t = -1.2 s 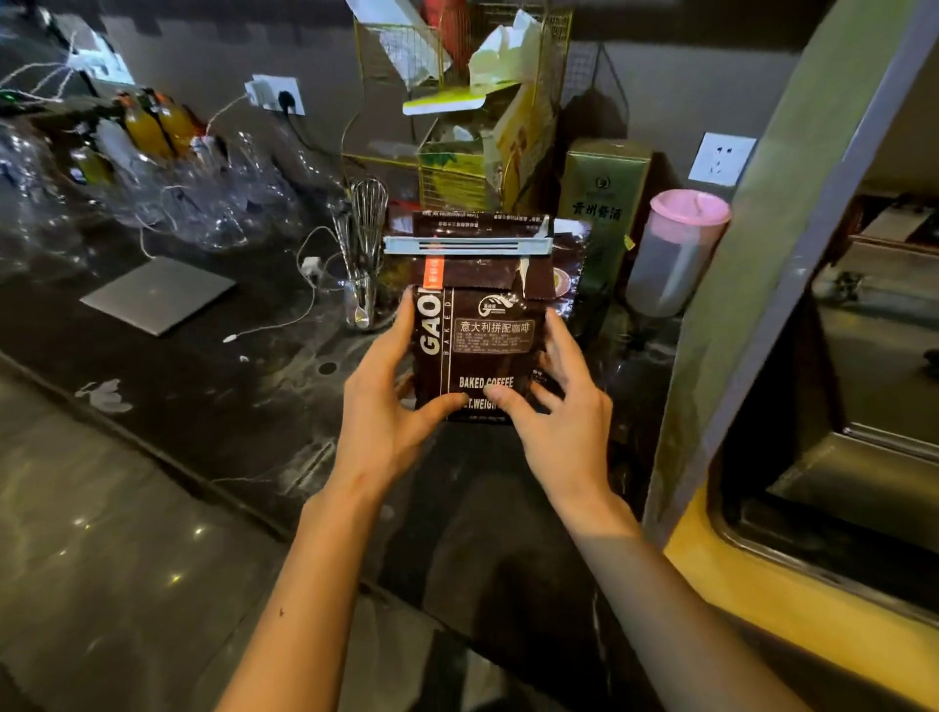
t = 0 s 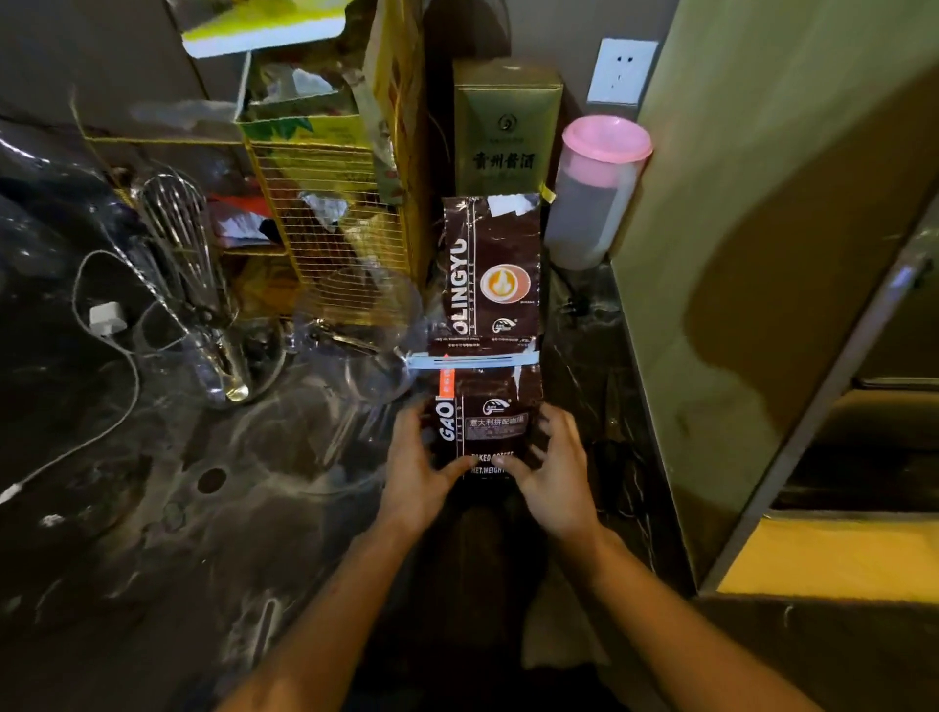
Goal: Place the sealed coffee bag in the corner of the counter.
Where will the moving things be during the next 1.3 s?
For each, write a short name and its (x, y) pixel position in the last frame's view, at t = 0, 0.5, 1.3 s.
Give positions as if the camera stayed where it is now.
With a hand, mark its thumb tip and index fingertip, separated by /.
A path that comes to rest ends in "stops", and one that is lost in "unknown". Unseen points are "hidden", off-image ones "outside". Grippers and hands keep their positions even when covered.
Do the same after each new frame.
left hand: (476, 462)/(440, 398) (480, 448)/(449, 386) (479, 441)/(445, 387)
right hand: (496, 459)/(528, 401) (501, 445)/(528, 393) (510, 445)/(540, 392)

